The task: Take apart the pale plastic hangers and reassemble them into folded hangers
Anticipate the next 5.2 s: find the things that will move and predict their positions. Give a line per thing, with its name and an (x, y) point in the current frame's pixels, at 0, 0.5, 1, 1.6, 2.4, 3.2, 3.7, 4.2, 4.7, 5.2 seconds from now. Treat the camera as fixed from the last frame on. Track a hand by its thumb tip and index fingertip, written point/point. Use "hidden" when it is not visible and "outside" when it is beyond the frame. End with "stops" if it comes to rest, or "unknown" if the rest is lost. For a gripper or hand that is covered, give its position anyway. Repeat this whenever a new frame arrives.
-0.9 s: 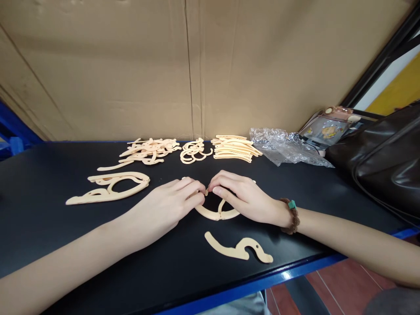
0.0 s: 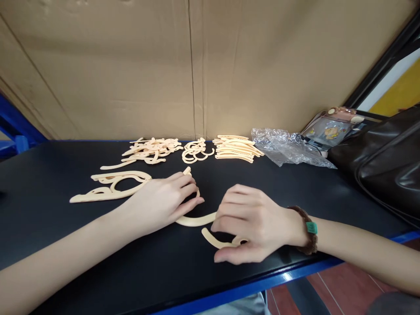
pale plastic folding hanger: (185, 210) (181, 206) (177, 202) (170, 202) (167, 198) (167, 197) (163, 197) (162, 200) stops
pale S-shaped hanger clip: (233, 243) (227, 217) (237, 197) (231, 189) (224, 192) (221, 195) (226, 198) (230, 207) (227, 207) (226, 210)
left hand: (201, 199)/(195, 197) (188, 191)/(191, 189) (210, 214)/(215, 199) (206, 214)/(201, 213) (209, 201)/(195, 206) (208, 198)/(192, 205) (207, 196)/(191, 206) (211, 205)/(195, 213) (210, 208)/(205, 205) (212, 208)/(206, 211)
right hand: (213, 256)/(220, 235) (221, 219)/(209, 229) (228, 182)/(238, 184) (231, 189)/(228, 191) (220, 193)/(223, 197) (218, 204)/(222, 201) (221, 210)/(208, 190) (226, 220)/(216, 207) (225, 220)/(216, 215) (223, 219)/(215, 219)

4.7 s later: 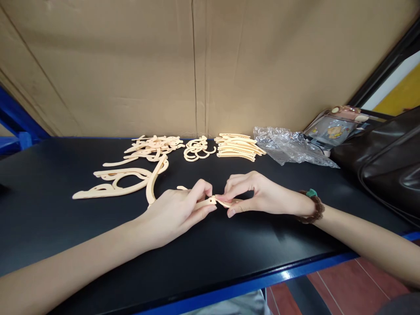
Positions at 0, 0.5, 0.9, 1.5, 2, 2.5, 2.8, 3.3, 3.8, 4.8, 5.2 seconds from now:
pale plastic folding hanger: (165, 197) (164, 198) (163, 199) (164, 198) (161, 200) (160, 201) (162, 202) (181, 211) (214, 202) (217, 203) (217, 204)
pale S-shaped hanger clip: (230, 205) (229, 207) (228, 205) (231, 195) (233, 195) (230, 201) (233, 202) (253, 199) (262, 177) (258, 186) (256, 190)
pale curved hanger arm: hidden hidden hidden hidden hidden hidden hidden (238, 154) (238, 154) (225, 160) (225, 160)
left hand: (213, 205)/(207, 202) (214, 206)/(208, 209) (214, 203)/(207, 205) (214, 203)/(209, 203) (215, 205)/(208, 204) (214, 205)/(209, 203) (214, 211)/(214, 205) (217, 216)/(217, 203) (211, 210)/(213, 209) (213, 210)/(222, 204) (211, 208)/(221, 206)
right hand: (227, 217)/(218, 212) (226, 216)/(218, 216) (224, 211)/(221, 209) (218, 209)/(221, 198) (219, 213)/(227, 199) (221, 208)/(227, 203) (226, 205)/(231, 203) (248, 202)/(255, 202) (259, 175)/(266, 180) (250, 189)/(265, 191) (250, 194)/(265, 197)

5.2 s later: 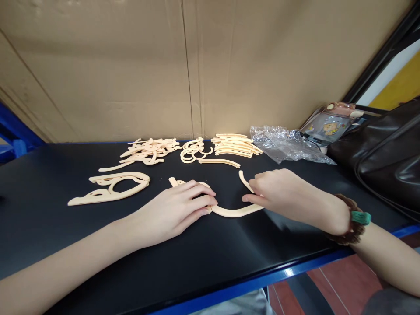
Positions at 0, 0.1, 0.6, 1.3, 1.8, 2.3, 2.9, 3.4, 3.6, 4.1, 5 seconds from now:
pale plastic folding hanger: (214, 206) (212, 205) (210, 200) (213, 202) (212, 203) (220, 195) (213, 192) (211, 194) (208, 199) (193, 204) hidden
pale S-shaped hanger clip: (253, 190) (243, 190) (233, 200) (240, 198) (235, 189) (230, 181) (215, 176) (206, 181) (200, 188) (184, 196) hidden
pale curved hanger arm: (220, 161) (220, 161) (220, 161) (228, 157) (241, 155) stops
left hand: (208, 210)/(218, 207) (208, 209)/(217, 206) (206, 205)/(211, 203) (207, 210)/(213, 209) (207, 209)/(213, 207) (200, 198)/(204, 186) (202, 198)/(202, 190) (202, 202)/(206, 188) (206, 215)/(208, 180) (192, 216)/(202, 178) unknown
right hand: (247, 195)/(261, 196) (245, 195)/(257, 198) (225, 196)/(222, 187) (232, 174)/(229, 161) (224, 215)/(221, 205) (232, 209)/(228, 212) (222, 199)/(221, 189) (222, 213)/(212, 189) (228, 210)/(216, 194) (221, 208)/(219, 186) (223, 202)/(216, 187)

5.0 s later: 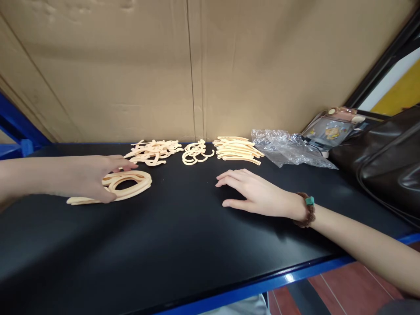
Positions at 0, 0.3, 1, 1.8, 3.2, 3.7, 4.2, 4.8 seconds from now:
pale plastic folding hanger: hidden hidden (117, 184) (118, 184) hidden (152, 181) (151, 181) (130, 184)
pale plastic folded hanger: (116, 192) (116, 192) (117, 193) (118, 193) hidden (151, 189) (150, 189) (129, 192)

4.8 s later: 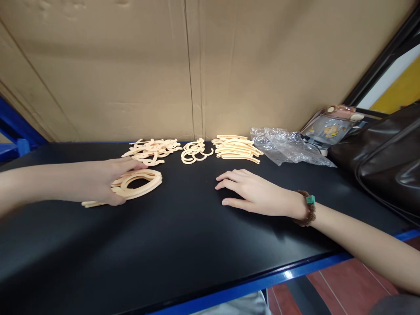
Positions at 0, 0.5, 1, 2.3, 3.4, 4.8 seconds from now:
pale plastic folding hanger: (128, 183) hidden hidden (110, 181) stops
pale plastic folded hanger: (127, 192) hidden hidden (108, 190) stops
pair of pale S-shaped hanger clips: hidden hidden hidden (137, 154) (193, 189) (200, 196)
right hand: (223, 204)/(217, 192) (223, 204)/(217, 193) (223, 204)/(217, 194) (224, 204)/(218, 193) (226, 193)/(220, 175) (215, 196)/(216, 195)

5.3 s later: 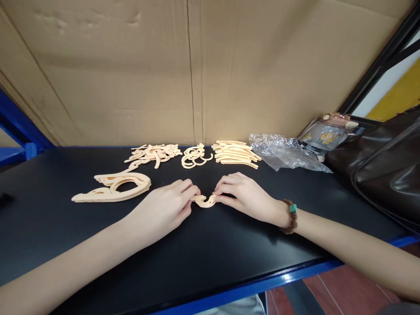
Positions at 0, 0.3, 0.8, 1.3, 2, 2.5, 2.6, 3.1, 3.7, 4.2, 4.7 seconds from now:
pale plastic hanger hook: hidden hidden hidden hidden (188, 161) (190, 157) (190, 157) (191, 154) (194, 153) (193, 153) (191, 149)
left hand: (188, 198)/(197, 201) (188, 199)/(201, 199) (193, 201)/(202, 201) (197, 200)/(203, 199) (191, 167)/(189, 157) (194, 163)/(190, 156) (195, 163)/(191, 155) (196, 159)/(191, 151) (189, 157)/(191, 155) (193, 160)/(187, 164) (194, 152)/(186, 157)
right hand: (214, 199)/(214, 199) (214, 198)/(212, 199) (218, 191)/(211, 193) (216, 193)/(211, 188) (241, 162)/(238, 158) (245, 159)/(239, 150) (246, 159)/(239, 150) (245, 158)/(243, 161) (245, 154)/(244, 158) (244, 154)/(243, 158) (242, 157)/(241, 163)

